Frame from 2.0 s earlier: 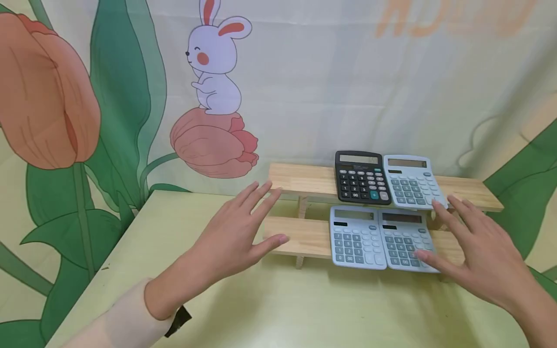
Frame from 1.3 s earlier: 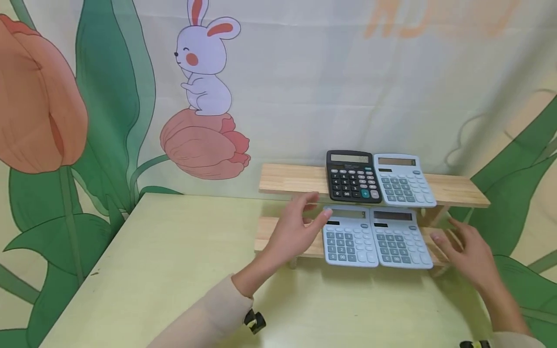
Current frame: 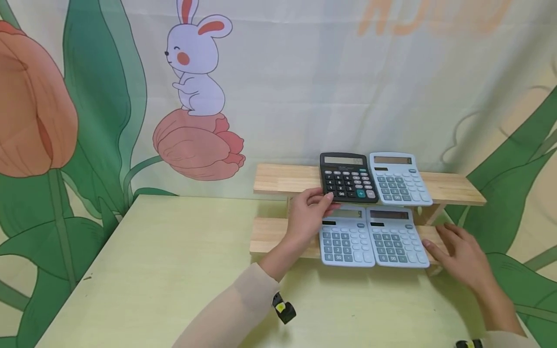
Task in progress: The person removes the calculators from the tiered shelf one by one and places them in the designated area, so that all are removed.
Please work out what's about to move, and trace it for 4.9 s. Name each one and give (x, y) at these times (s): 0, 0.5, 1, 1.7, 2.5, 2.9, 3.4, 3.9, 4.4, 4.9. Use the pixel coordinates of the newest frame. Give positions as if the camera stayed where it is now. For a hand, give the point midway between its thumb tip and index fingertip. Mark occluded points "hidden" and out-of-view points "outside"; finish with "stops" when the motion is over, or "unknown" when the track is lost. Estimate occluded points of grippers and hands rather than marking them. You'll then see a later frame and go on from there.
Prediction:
black calculator: (348, 178) (343, 187) (342, 189) (276, 191) (184, 214) (174, 224) (173, 225) (175, 226) (175, 227) (170, 230)
left hand: (325, 190) (323, 196) (325, 195) (259, 197) (177, 218) (165, 226) (163, 228) (164, 227) (162, 228) (156, 229)

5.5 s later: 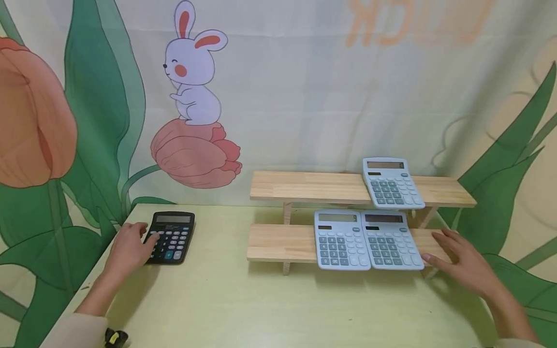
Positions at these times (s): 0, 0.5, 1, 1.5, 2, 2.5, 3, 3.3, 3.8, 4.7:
light blue calculator: (393, 183) (393, 183) (393, 183) (393, 183) (393, 183) (393, 183) (392, 184) (386, 190) (381, 194) (379, 202)
left hand: (163, 226) (239, 201) (310, 191) (352, 200) (371, 204) (373, 203) (372, 202) (366, 208) (359, 209) (358, 201)

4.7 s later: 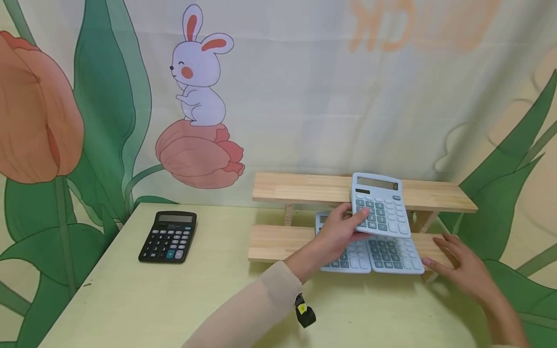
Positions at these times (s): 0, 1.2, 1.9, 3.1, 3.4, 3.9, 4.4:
light blue calculator: (380, 205) (252, 198) (214, 199) (224, 233) (221, 233) stops
left hand: (359, 204) (244, 203) (208, 204) (218, 233) (216, 234) (215, 236) (207, 237)

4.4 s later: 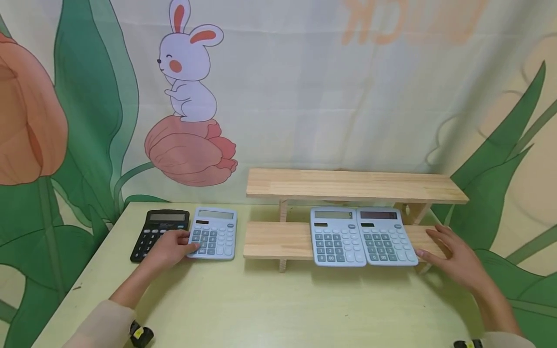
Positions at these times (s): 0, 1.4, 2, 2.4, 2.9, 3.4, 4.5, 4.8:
light blue calculator: (338, 237) (338, 237) (338, 237) (338, 237) (338, 237) (337, 237) (329, 251) (329, 251)
left hand: (201, 236) (220, 225) (290, 247) (306, 254) (314, 257) (318, 255) (308, 273) (309, 273)

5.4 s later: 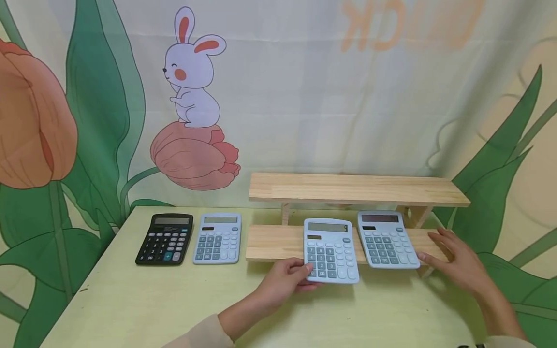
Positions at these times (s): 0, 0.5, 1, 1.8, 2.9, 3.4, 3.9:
light blue calculator: (331, 251) (331, 256) (332, 257) (316, 255) (246, 229) (217, 228) (205, 240)
left hand: (312, 259) (313, 261) (314, 257) (298, 254) (232, 230) (207, 229) (195, 240)

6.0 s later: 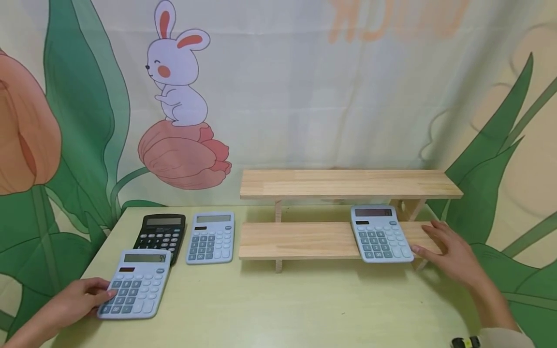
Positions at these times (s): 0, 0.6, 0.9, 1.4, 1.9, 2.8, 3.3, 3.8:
left hand: (129, 281) (127, 282) (126, 281) (166, 253) (250, 239) (333, 236) (356, 256) (363, 255)

